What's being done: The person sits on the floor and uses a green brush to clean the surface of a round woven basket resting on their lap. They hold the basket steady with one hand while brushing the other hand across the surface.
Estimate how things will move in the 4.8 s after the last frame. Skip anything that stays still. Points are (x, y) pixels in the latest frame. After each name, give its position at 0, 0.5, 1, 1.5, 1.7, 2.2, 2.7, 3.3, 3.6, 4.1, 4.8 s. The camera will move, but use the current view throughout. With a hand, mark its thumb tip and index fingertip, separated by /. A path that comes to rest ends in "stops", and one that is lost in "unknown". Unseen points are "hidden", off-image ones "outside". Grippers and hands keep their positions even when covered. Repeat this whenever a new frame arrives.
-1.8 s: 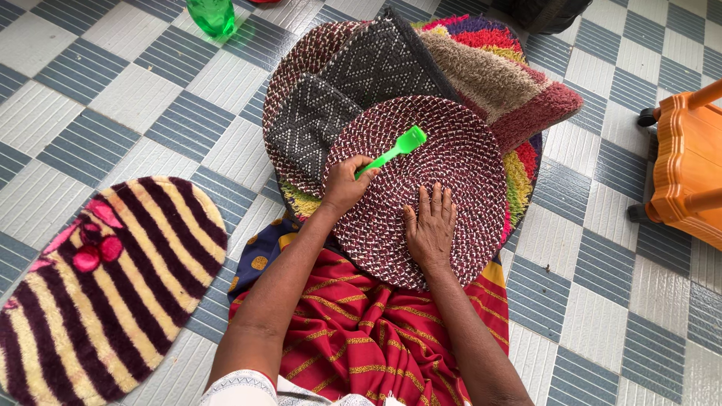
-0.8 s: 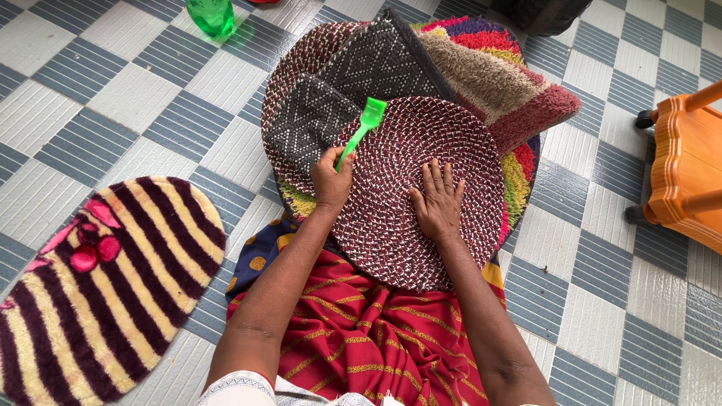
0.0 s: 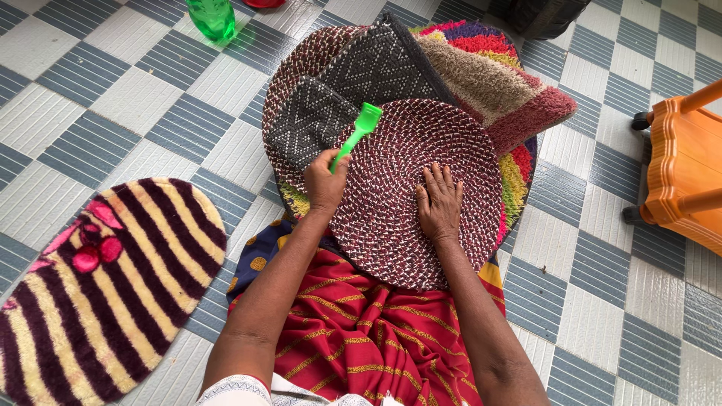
green plastic brush: (357, 135) (343, 131) (367, 151) (371, 144) (365, 149) (368, 150) (331, 136) (327, 145) (355, 165) (313, 146) (311, 149)
left hand: (347, 155)/(344, 156) (334, 151)/(330, 152) (351, 168)/(349, 168) (354, 162)/(351, 160) (349, 166)/(348, 166) (350, 169)/(349, 167) (320, 157)/(316, 154) (312, 167)/(310, 164) (335, 184)/(335, 179) (303, 166)/(299, 164) (299, 171)/(297, 167)

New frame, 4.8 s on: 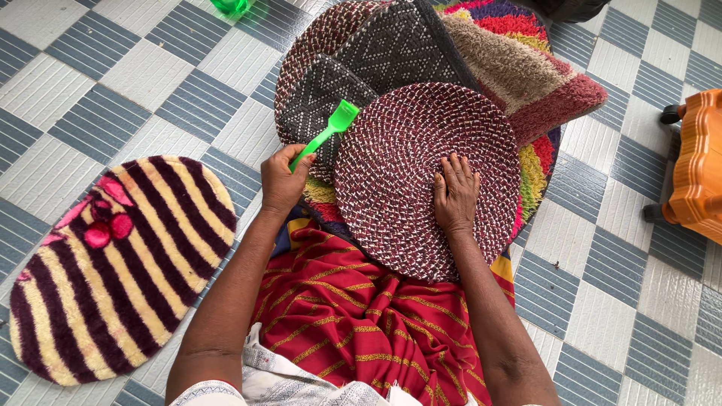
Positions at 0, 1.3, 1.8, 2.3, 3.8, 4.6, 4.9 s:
green plastic brush: (327, 132) (347, 127) (369, 137) (399, 138) (425, 147) (434, 126) (485, 124)
left hand: (314, 155)/(312, 151) (332, 145)/(330, 143) (348, 152)/(348, 151) (393, 170)/(397, 158) (394, 172)/(376, 139) stops
right hand: (438, 175)/(444, 158) (437, 176)/(443, 159) (437, 176)/(444, 159) (417, 162)/(411, 160) (443, 165)/(436, 172) (450, 148)/(445, 148) (491, 146)/(486, 146)

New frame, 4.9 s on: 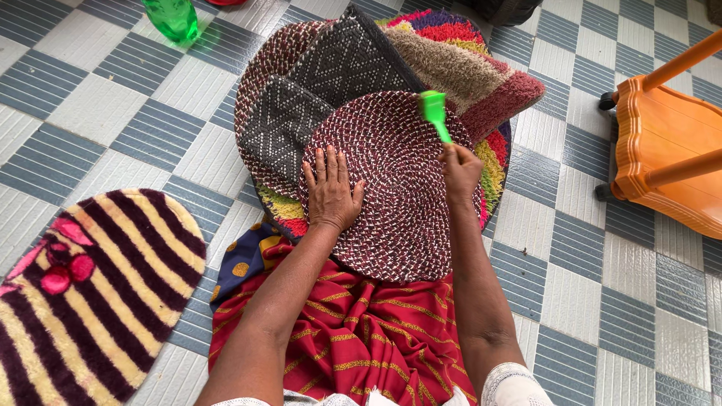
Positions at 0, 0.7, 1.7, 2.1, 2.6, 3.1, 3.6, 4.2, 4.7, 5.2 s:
green plastic brush: (440, 125) (430, 156) (456, 164) (415, 175) (456, 177) (416, 170) (482, 158) (400, 150) (438, 132) (429, 130)
right hand: (449, 145)/(444, 146) (446, 175)/(441, 177) (470, 185)/(466, 185) (436, 193)/(430, 197) (472, 197)/(468, 198) (433, 189)/(428, 190) (488, 181)/(483, 182) (422, 164)/(420, 166) (447, 156)/(445, 158) (438, 150)/(436, 151)

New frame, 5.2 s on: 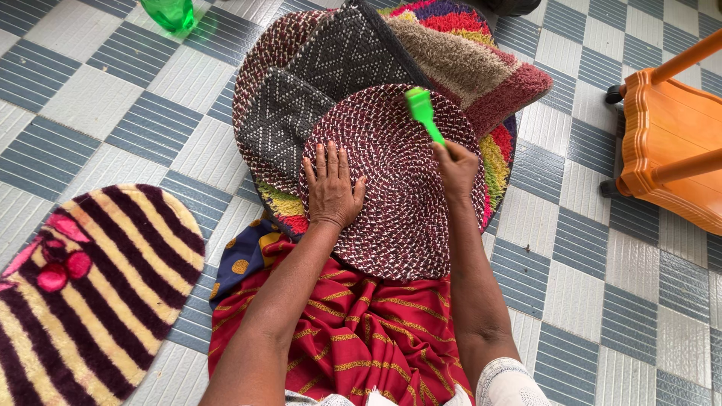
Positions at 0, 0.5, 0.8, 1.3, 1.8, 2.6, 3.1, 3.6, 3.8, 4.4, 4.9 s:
green plastic brush: (429, 123) (415, 118) (438, 120) (436, 127) (463, 140) (480, 155) (455, 140) (462, 152) (431, 140) (465, 161) (451, 157)
right hand: (438, 144)/(436, 144) (419, 141)/(417, 142) (440, 143)/(438, 143) (436, 150)/(433, 151) (459, 161)/(457, 161) (475, 173)/(470, 174) (453, 164)/(451, 164) (457, 174)/(455, 174) (433, 162)/(430, 162) (461, 183)/(458, 183) (454, 178)/(452, 178)

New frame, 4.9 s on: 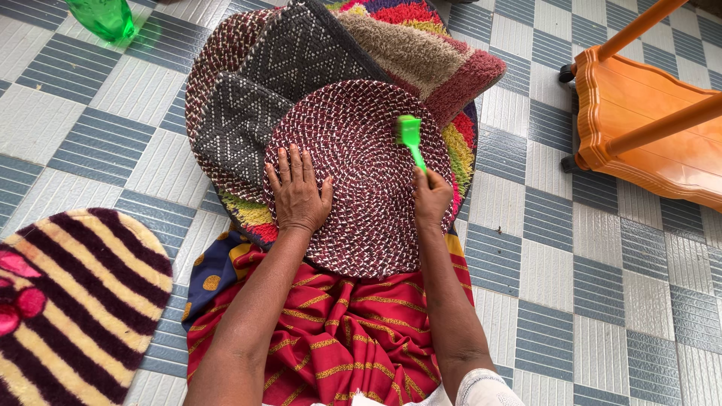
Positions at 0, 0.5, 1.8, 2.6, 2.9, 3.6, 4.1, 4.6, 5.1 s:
green plastic brush: (414, 149) (396, 152) (447, 162) (460, 166) (401, 163) (422, 168) (445, 173) (406, 176) (475, 183)
right hand: (419, 170)/(417, 169) (401, 176)/(400, 176) (448, 180)/(446, 179) (460, 185)/(459, 184) (409, 186)/(408, 184) (429, 191)/(427, 192) (450, 196)/(450, 196) (415, 200)/(413, 196) (473, 202)/(472, 201)

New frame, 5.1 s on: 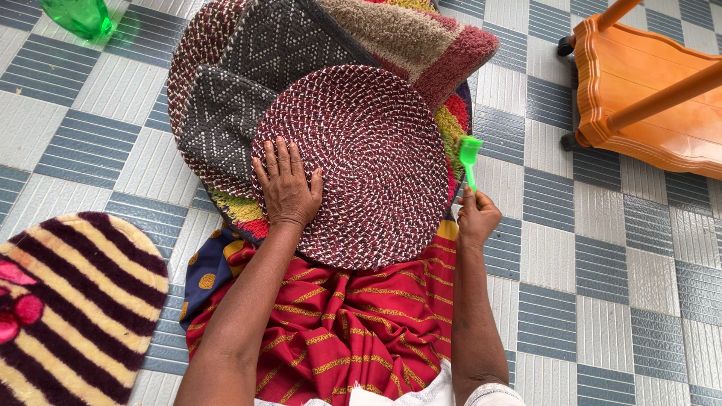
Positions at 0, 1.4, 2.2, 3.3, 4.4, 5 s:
green plastic brush: (468, 168) (403, 166) (400, 171) (446, 175) (436, 178) (453, 177)
right hand: (467, 187)/(466, 187) (416, 187)/(414, 185) (413, 194)/(412, 193) (454, 196)/(454, 193) (444, 202)/(443, 200) (457, 197)/(458, 195)

